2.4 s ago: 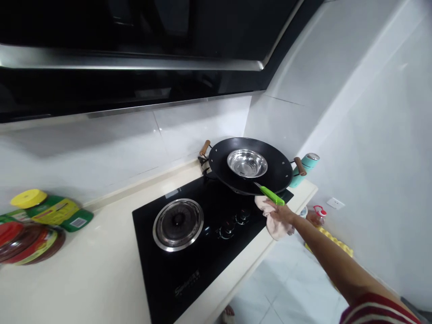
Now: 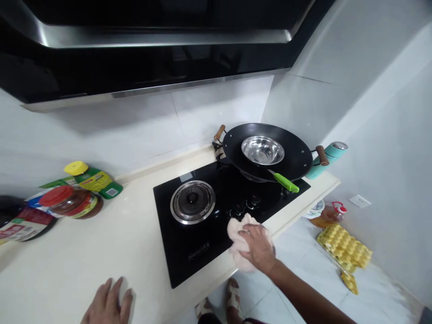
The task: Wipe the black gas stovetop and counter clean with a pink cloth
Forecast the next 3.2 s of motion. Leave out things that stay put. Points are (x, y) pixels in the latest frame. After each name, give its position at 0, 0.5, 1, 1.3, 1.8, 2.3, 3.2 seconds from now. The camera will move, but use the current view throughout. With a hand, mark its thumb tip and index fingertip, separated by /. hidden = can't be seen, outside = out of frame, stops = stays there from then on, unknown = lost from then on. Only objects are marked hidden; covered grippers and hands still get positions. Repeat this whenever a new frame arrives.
pink cloth: (248, 241) (295, 207) (248, 241) (185, 293) (128, 301) (167, 274) (179, 258)
right hand: (240, 249)/(237, 234) (292, 198)/(296, 187) (242, 235)/(246, 222) (169, 309)/(175, 277) (148, 283)/(147, 261) (218, 237)/(220, 227) (219, 238)/(221, 228)

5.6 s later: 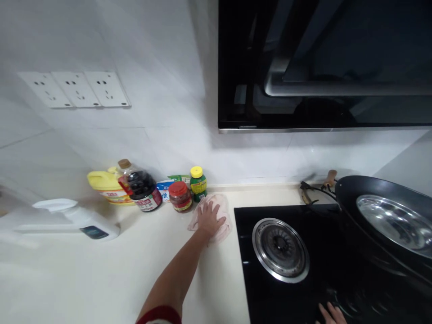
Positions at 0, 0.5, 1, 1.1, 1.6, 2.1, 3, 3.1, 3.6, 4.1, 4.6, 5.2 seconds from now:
pink cloth: (212, 218) (182, 241) (154, 242) (156, 248) (214, 320) (217, 223) outside outside (197, 252) (140, 299) outside (165, 270)
left hand: (223, 218)/(218, 206) (195, 239)/(193, 223) (167, 234)/(159, 225) (172, 240)/(164, 228) outside/(236, 296) (228, 217)/(227, 208) outside outside (209, 249)/(205, 231) (158, 283)/(151, 264) outside (179, 267)/(175, 245)

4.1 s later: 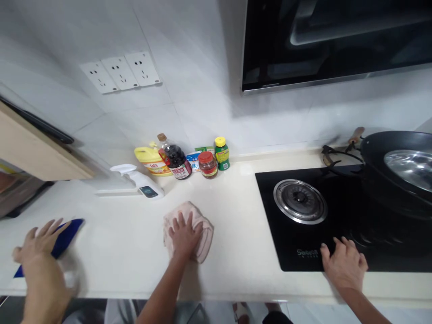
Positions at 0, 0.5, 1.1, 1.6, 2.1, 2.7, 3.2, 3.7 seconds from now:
pink cloth: (188, 232) (254, 272) (202, 217) (169, 246) (170, 282) (210, 280) (264, 278) (274, 280)
left hand: (199, 224)/(191, 212) (272, 288)/(267, 255) (213, 214)/(207, 201) (180, 240)/(175, 226) (178, 310)/(180, 272) (219, 302)/(223, 271) (275, 295)/(282, 273) (287, 298)/(294, 276)
right hand: (324, 246)/(332, 238) (326, 248)/(334, 240) (325, 247)/(334, 240) (326, 249)/(334, 240) (327, 249)/(335, 239) (327, 248)/(336, 241) (327, 245)/(330, 237) (391, 297)/(377, 284)

